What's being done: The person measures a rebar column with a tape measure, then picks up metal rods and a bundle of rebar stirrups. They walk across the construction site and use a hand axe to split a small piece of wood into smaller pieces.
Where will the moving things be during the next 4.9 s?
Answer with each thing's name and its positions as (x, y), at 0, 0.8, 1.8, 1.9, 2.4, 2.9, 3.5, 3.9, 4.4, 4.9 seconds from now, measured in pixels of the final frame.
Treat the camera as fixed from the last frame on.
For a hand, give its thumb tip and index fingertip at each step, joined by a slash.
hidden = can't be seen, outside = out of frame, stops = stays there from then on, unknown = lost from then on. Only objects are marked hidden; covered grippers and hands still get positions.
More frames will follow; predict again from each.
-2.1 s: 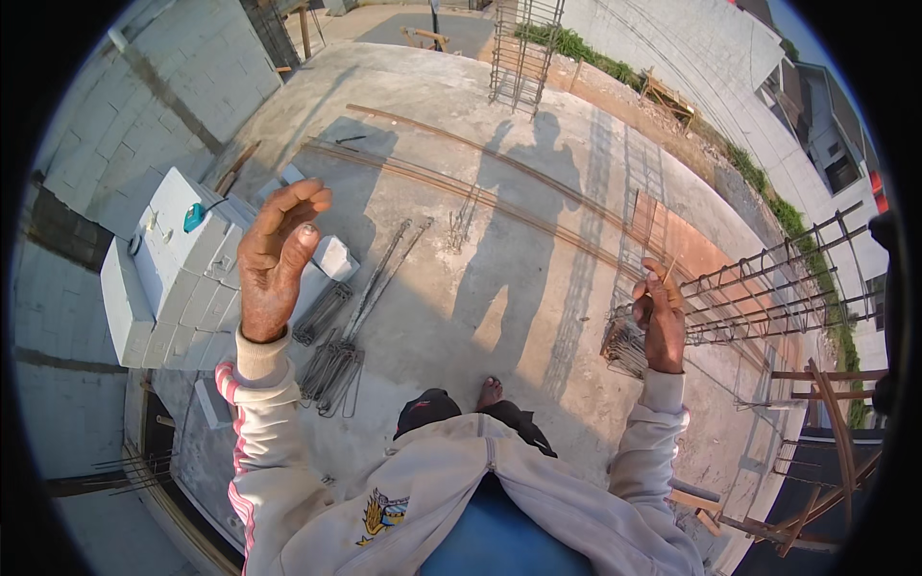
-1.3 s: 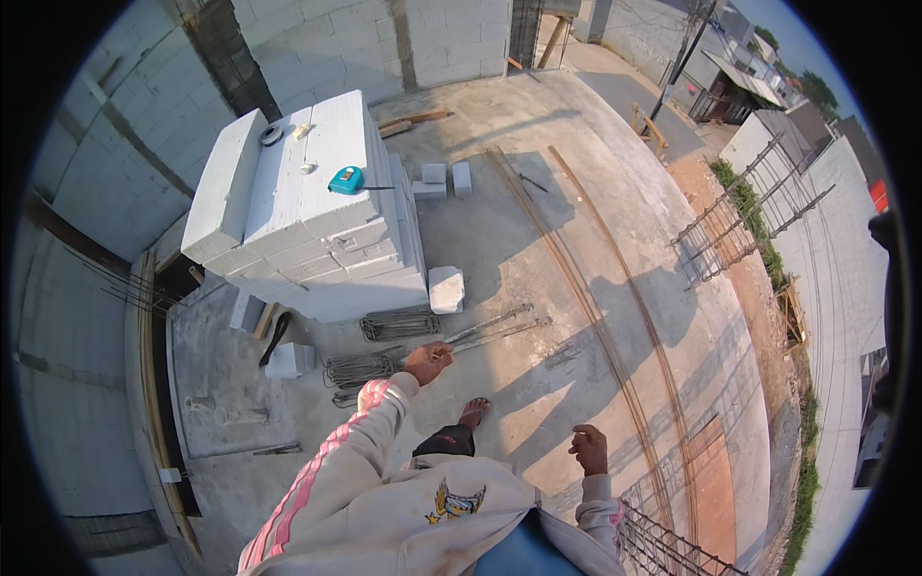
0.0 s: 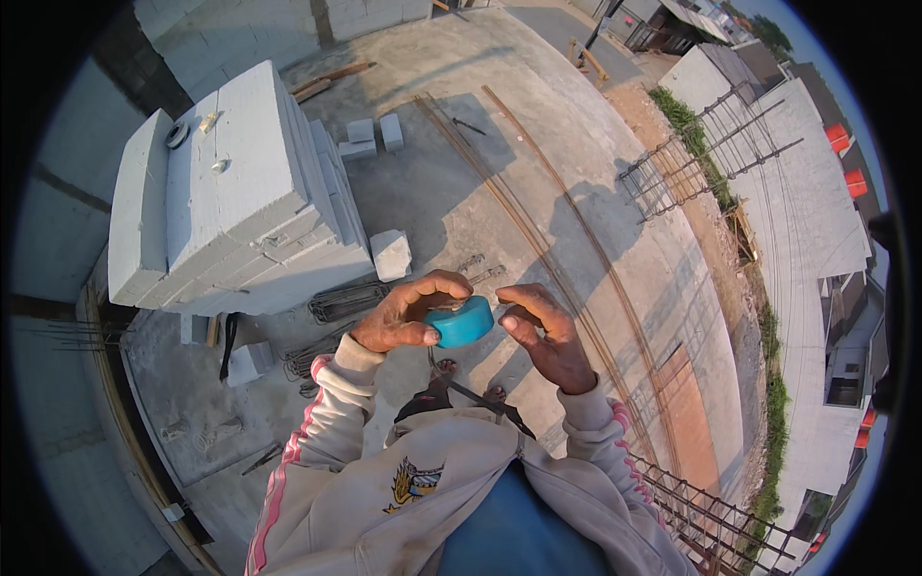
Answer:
teal tape measure: (460, 321) (524, 456) (536, 445) (535, 446) (546, 432) (599, 373) (499, 361) (497, 374) (532, 461) (558, 510)
left hand: (435, 342)/(465, 292) (506, 444)/(519, 433) (513, 446)/(521, 421) (518, 450)/(527, 424) (513, 447)/(539, 422) (565, 395)/(595, 367) (480, 350)/(492, 338) (461, 342)/(501, 356) (553, 451)/(550, 438) (539, 462)/(523, 459)
right hand: (507, 324)/(501, 295) (541, 451)/(535, 440) (540, 458)/(537, 442) (541, 461)/(537, 443) (550, 445)/(555, 419) (618, 376)/(588, 335) (552, 378)/(540, 390) (545, 383)/(521, 392) (543, 457)/(536, 464) (632, 547)/(627, 549)

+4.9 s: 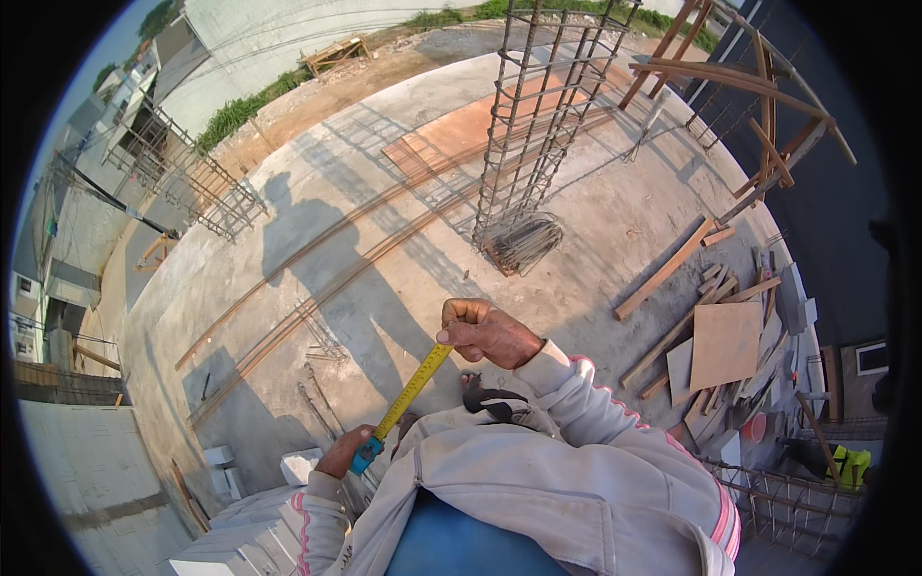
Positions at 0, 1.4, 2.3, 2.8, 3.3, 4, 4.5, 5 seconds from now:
teal tape measure: (366, 454) (357, 325) (456, 287) (468, 295) (481, 289) stops
bundle of rebar stirrups: (524, 243) (524, 243) (524, 243) (524, 243) (526, 245) (547, 261) (561, 282) (561, 282)
short flat piece of wood: hidden hidden hidden hidden (557, 205) (557, 205) (557, 205) (511, 245)
left hand: (365, 429)/(380, 432) (380, 317)/(376, 328) (472, 275)/(469, 287) (481, 295)/(477, 307) (482, 285)/(481, 294) (488, 291)/(487, 302) (485, 295)/(483, 306) (480, 294)/(477, 300)
right hand: (444, 333)/(458, 331) (632, 296)/(621, 297) (617, 238)/(606, 247) (539, 276)/(536, 288) (525, 248)/(524, 262) (544, 266)/(545, 275) (575, 301)/(581, 306) (498, 281)/(508, 274)

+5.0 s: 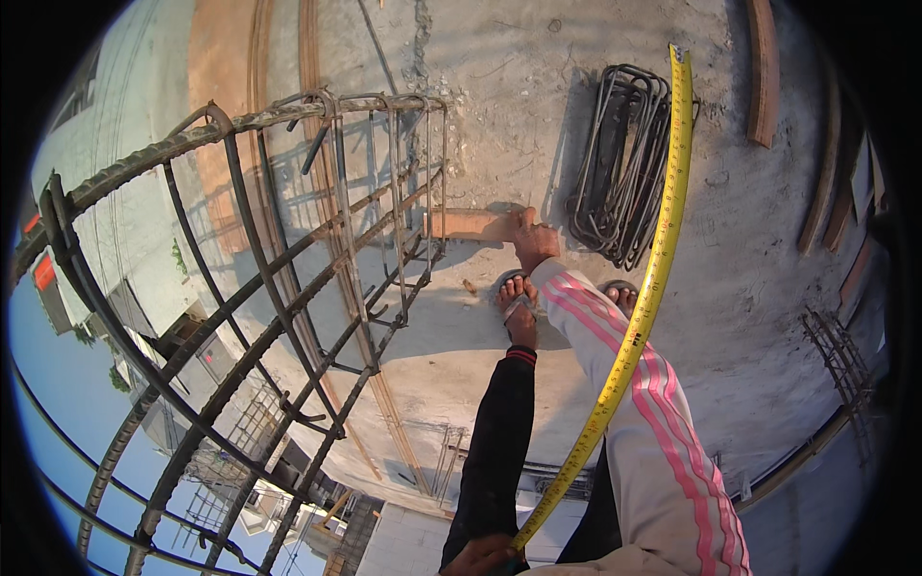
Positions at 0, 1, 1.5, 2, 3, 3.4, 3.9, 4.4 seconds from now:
teal tape measure: (504, 564) (501, 575) outside outside outside outside hidden hidden
short flat piece of wood: (473, 225) (752, 265) (861, 228) (810, 187) stops
left hand: (509, 550)/(512, 556) (515, 554)/(522, 556) outside outside outside unknown
right hand: (518, 240)/(519, 211) (747, 334)/(762, 305) (871, 314)/(878, 316) outside (802, 357)/(783, 360) (608, 420)/(611, 423) (610, 533)/(621, 516) (670, 494)/(668, 486)

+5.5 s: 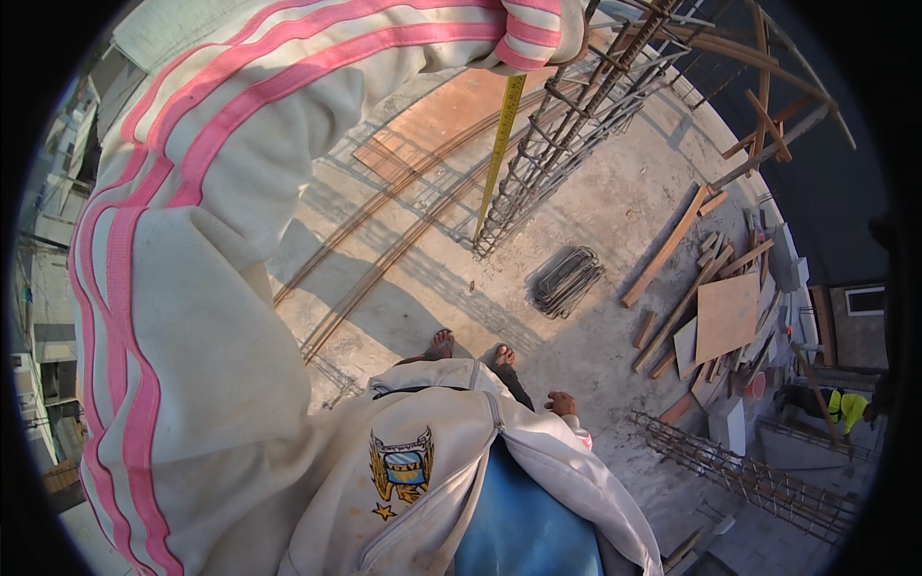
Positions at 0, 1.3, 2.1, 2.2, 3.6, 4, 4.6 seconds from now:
left hand: (542, 85)/(544, 75) (546, 81)/(549, 74) (544, 77)/(546, 73) (543, 76)/(546, 72) (504, 40)/(518, 35) outside outside
right hand: (551, 392)/(548, 395) (551, 356)/(547, 359) (525, 234)/(526, 227) (519, 224)/(522, 212) (495, 147)/(501, 147) (506, 146)/(510, 146) (517, 143)/(521, 146)

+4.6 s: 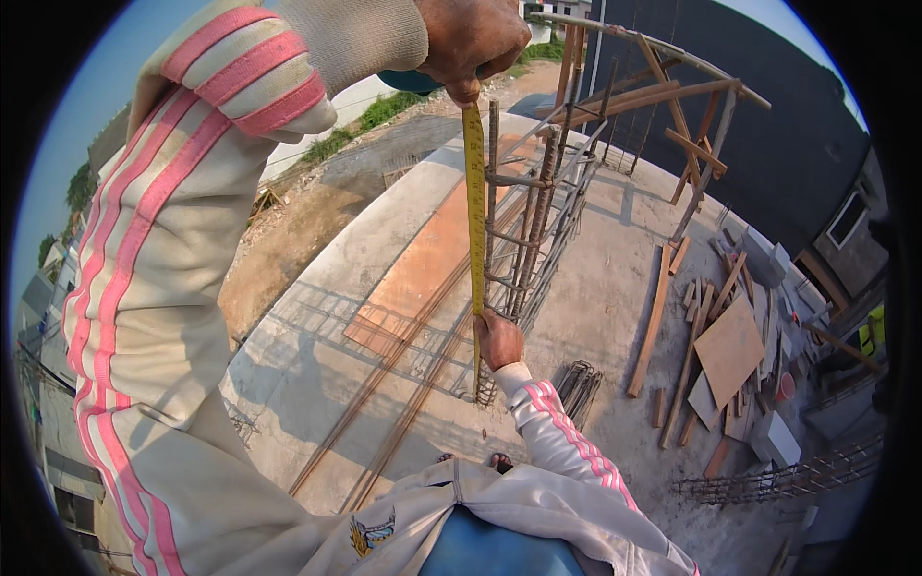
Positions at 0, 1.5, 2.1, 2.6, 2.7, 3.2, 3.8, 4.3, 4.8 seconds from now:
teal tape measure: (412, 78) hidden hidden hidden hidden (438, 75) (190, 522) outside outside
left hand: (454, 105)/(467, 80) (486, 79)/(486, 56) (488, 77)/(489, 55) (487, 73)/(488, 53) (487, 71)/(488, 53) (417, 93)/(408, 72) (189, 495)/(172, 487) outside outside
right hand: (476, 320)/(481, 320) (477, 316)/(483, 311) (478, 314)/(484, 312) (479, 315)/(485, 310) (479, 315)/(484, 311) (474, 318)/(479, 317) (388, 417)/(387, 412) (352, 499)/(350, 497) (382, 517)/(381, 515)

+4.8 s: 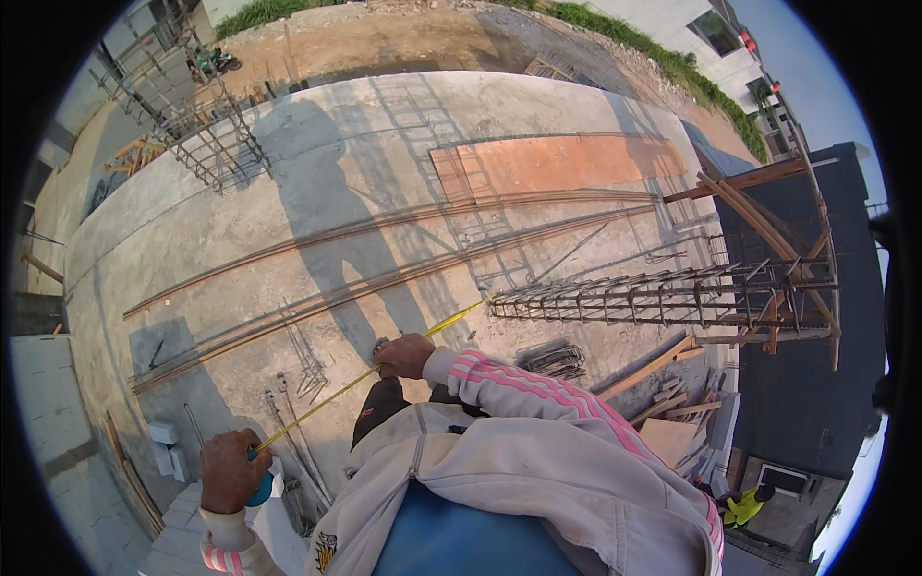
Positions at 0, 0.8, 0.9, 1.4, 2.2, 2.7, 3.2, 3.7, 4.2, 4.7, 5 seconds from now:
teal tape measure: (259, 484) (387, 502) (400, 513) (410, 525) (404, 556) (396, 544) (378, 541) outside outside outside outside
left hand: (268, 455)/(256, 451) (380, 477)/(368, 478) (395, 486)/(385, 489) (402, 502)/(397, 501) (388, 540)/(387, 532) (369, 532)/(359, 517) (359, 540)/(358, 523) outside outside outside outside
right hand: (387, 370)/(385, 366) (397, 424)/(397, 418) (418, 411)/(419, 405) (401, 446)/(399, 439) (380, 528)/(377, 519) (369, 530)/(360, 530) (292, 488)/(300, 488) (274, 502)/(276, 502) outside stops

